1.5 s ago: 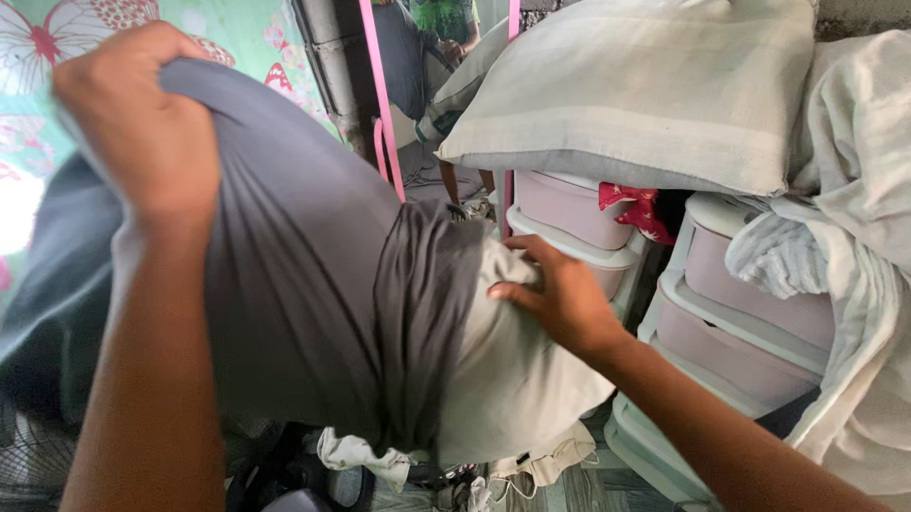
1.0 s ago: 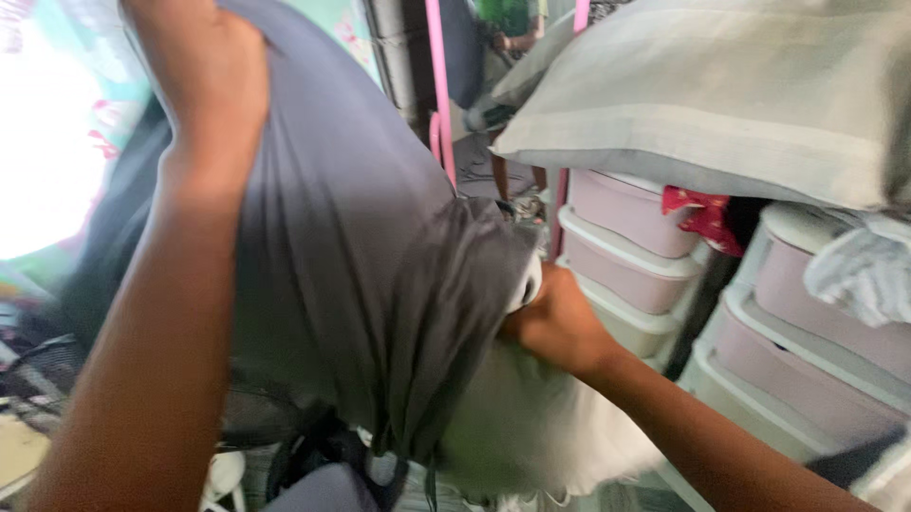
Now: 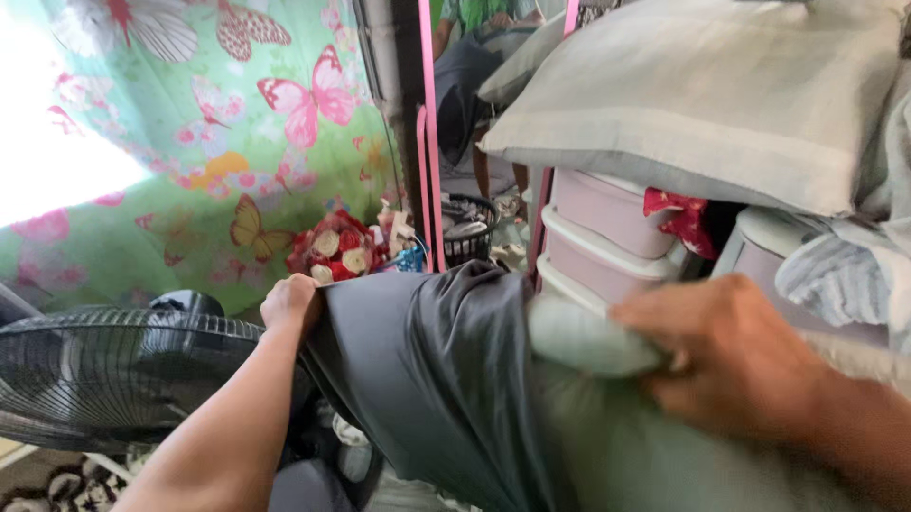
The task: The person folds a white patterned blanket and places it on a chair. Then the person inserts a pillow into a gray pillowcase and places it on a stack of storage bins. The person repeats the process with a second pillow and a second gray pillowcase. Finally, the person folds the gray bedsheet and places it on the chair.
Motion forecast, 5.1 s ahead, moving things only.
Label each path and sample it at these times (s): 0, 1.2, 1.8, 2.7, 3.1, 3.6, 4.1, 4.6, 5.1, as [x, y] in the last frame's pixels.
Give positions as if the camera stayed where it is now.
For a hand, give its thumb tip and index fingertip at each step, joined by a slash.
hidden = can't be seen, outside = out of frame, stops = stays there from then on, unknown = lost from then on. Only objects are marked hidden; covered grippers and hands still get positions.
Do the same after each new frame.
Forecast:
dark gray pillowcase: [434, 370] [428, 308] [488, 306] [449, 382] [398, 379] [372, 306] [338, 280] [411, 318] [496, 371]
white and teal flour-sack pillow: [655, 448] [689, 409] [688, 406] [642, 416] [608, 409] [583, 395] [535, 417] [576, 415] [676, 446]
left hand: [309, 282]/[310, 287] [252, 265]/[285, 266] [386, 284]/[380, 299] [452, 255]/[476, 238] [382, 234]/[403, 213] [388, 164]/[403, 145] [461, 181]/[471, 169] [493, 257]/[494, 177] [466, 236]/[467, 239]
right hand: [649, 369]/[608, 317] [669, 277]/[688, 242] [679, 266]/[660, 216] [642, 317]/[626, 273] [628, 344]/[596, 292] [584, 317]/[608, 288] [485, 336]/[537, 254] [541, 309]/[551, 272] [632, 351]/[627, 308]

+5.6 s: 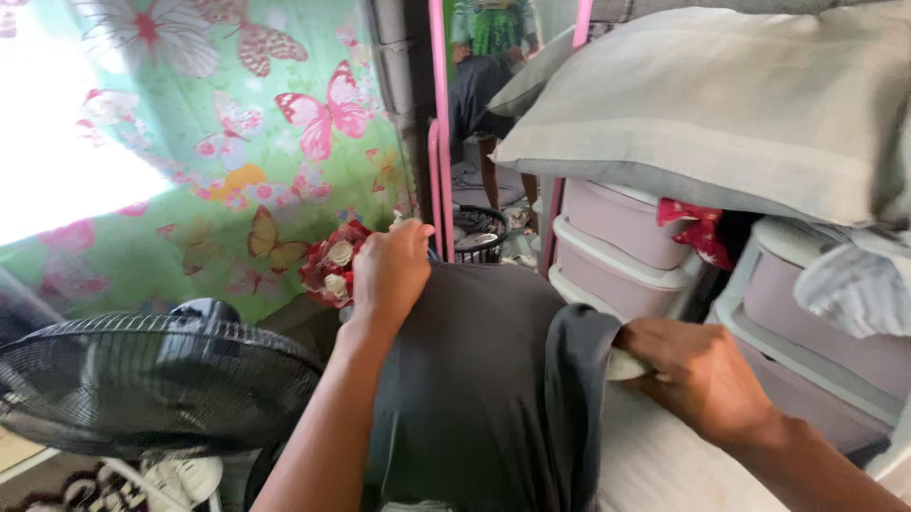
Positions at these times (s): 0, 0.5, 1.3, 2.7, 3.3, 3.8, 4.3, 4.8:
dark gray pillowcase: [491, 384] [506, 406] [500, 420] [514, 303] [487, 315] [531, 302] [507, 264] [464, 307]
white and teal flour-sack pillow: [669, 455] [670, 470] [679, 470] [636, 437] [591, 443] [566, 502] [573, 416] [581, 411]
left hand: [428, 234]/[427, 235] [555, 271]/[542, 249] [571, 304]/[548, 270] [539, 168]/[496, 151] [466, 143]/[437, 144] [481, 126]/[457, 127] [471, 72]/[451, 28] [362, 161]/[383, 107]
right hand: [628, 384]/[618, 338] [639, 390]/[625, 345] [632, 380]/[628, 339] [721, 245]/[737, 247] [580, 346]/[607, 279] [538, 462]/[618, 372] [510, 447]/[599, 369] [590, 353]/[598, 340]

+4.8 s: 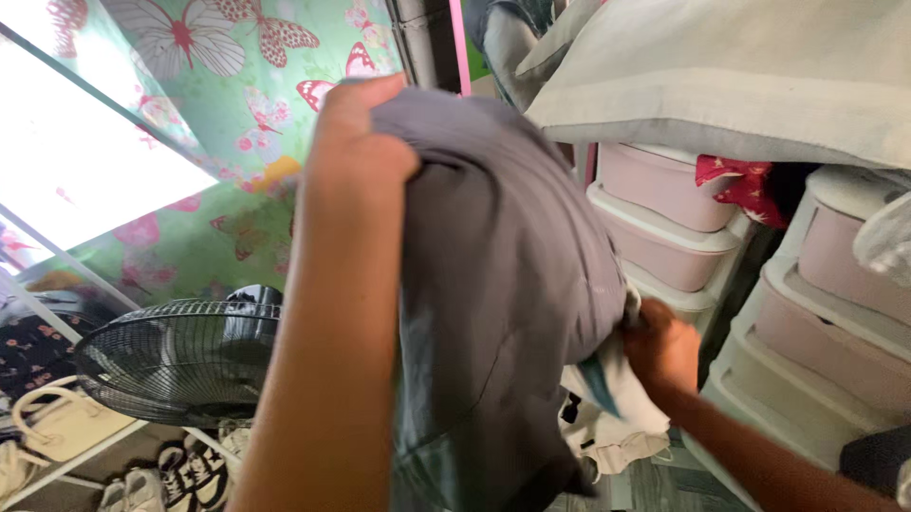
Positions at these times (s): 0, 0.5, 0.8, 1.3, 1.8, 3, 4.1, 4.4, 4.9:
dark gray pillowcase: [491, 284] [449, 328] [452, 353] [477, 392] [407, 412] [347, 355] [365, 349] [368, 355] [367, 309]
white and teal flour-sack pillow: [612, 384] [671, 364] [687, 313] [737, 276] [637, 330] [663, 355] [628, 390] [605, 413] [634, 383]
left hand: [383, 147]/[400, 91] [299, 254]/[310, 239] [355, 305]/[365, 311] [645, 325]/[612, 246] [443, 414]/[406, 372] [457, 304]/[465, 267] [483, 264]/[492, 253] [517, 254]/[521, 242] [493, 237]/[490, 189]
right hand: [624, 326]/[632, 313] [648, 273]/[623, 250] [646, 205]/[607, 182] [633, 169]/[587, 150] [660, 183]/[621, 159] [708, 212]/[704, 190] [610, 288]/[616, 241] [532, 351]/[551, 234] [561, 254]/[564, 236]

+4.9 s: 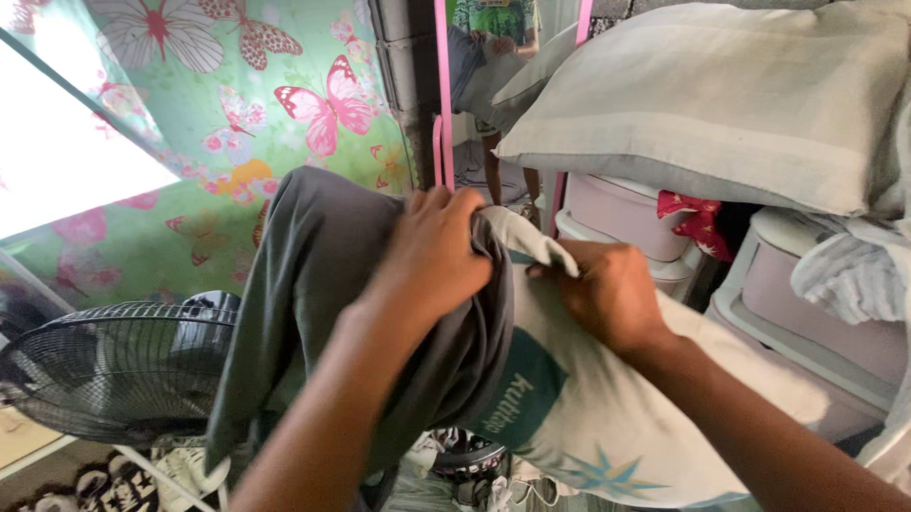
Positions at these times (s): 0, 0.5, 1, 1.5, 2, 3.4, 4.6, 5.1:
dark gray pillowcase: [349, 320] [428, 354] [459, 308] [444, 334] [464, 363] hidden hidden hidden
white and teal flour-sack pillow: [605, 398] [641, 386] [688, 395] [665, 392] [660, 397] [541, 300] [565, 104] [631, 65]
left hand: [478, 254]/[477, 208] [379, 255]/[367, 237] [273, 204]/[282, 204] [432, 202]/[438, 207] [514, 268]/[516, 233] [543, 248]/[520, 233] outside outside
right hand: [540, 273]/[543, 257] [601, 273]/[584, 249] [727, 309]/[721, 288] [733, 327]/[720, 294] [743, 344]/[722, 306] [561, 245]/[548, 235] [589, 112]/[655, 41] [605, 157]/[682, 80]

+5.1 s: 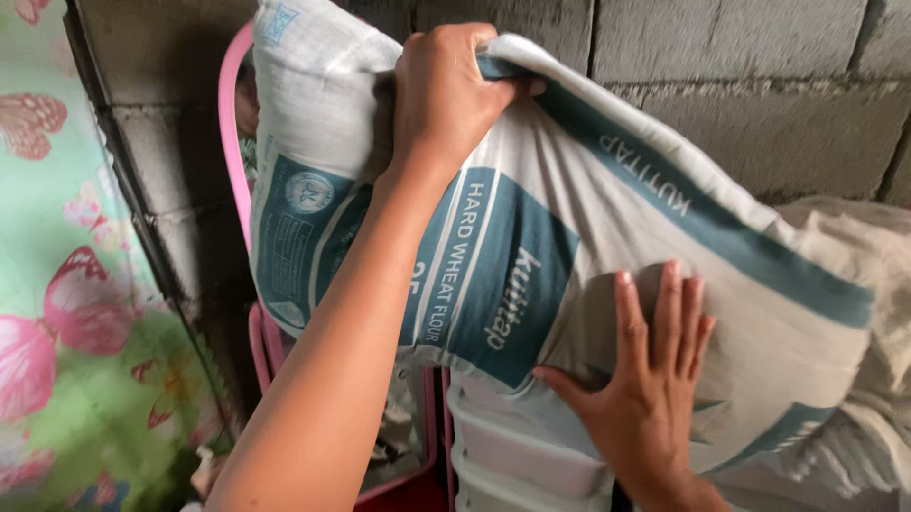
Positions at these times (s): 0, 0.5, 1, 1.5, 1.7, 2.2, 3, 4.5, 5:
white and teal flour-sack pillow: [548, 256] [591, 243] [592, 257] [606, 256] [604, 193] [596, 236] [591, 239] [594, 193] [570, 219]
left hand: [539, 74]/[502, 60] [537, 99]/[519, 82] [429, 183]/[373, 168] [437, 122]/[408, 154] [415, 60]/[396, 103] [431, 152]/[397, 168] [435, 163]/[405, 125] [462, 57]/[446, 66] [497, 139]/[476, 135]
right hand: [539, 374]/[627, 272] [584, 264]/[626, 171] [576, 240]/[611, 161] [672, 208]/[683, 199] [717, 105]/[724, 101] [639, 143]/[651, 143] [642, 151]/[645, 153] [781, 147]/[778, 147] [731, 181]/[736, 168]

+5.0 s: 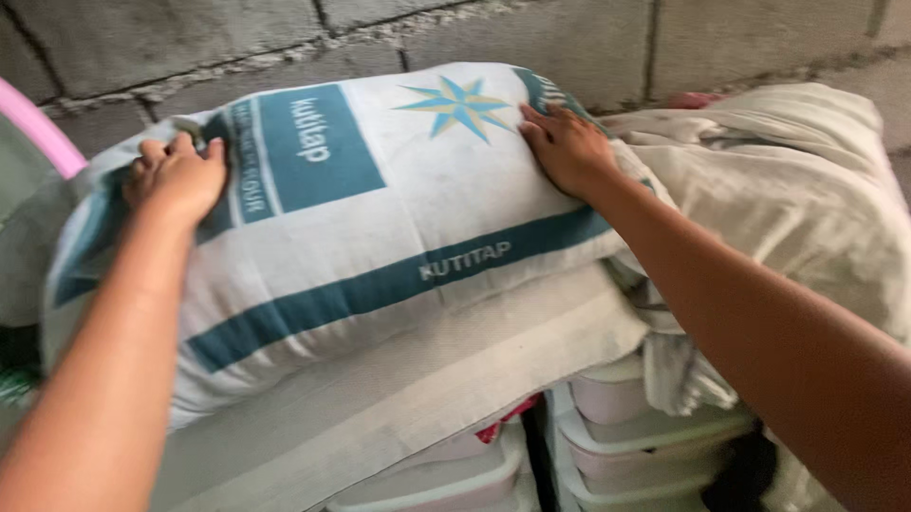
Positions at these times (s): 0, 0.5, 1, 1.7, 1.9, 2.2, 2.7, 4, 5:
white and teal flour-sack pillow: [370, 220] [484, 206] hidden hidden hidden hidden hidden hidden hidden
left hand: [215, 146]/[182, 146] [470, 151]/[457, 108] outside unknown
right hand: [523, 127]/[522, 107] [786, 358]/[824, 286] unknown

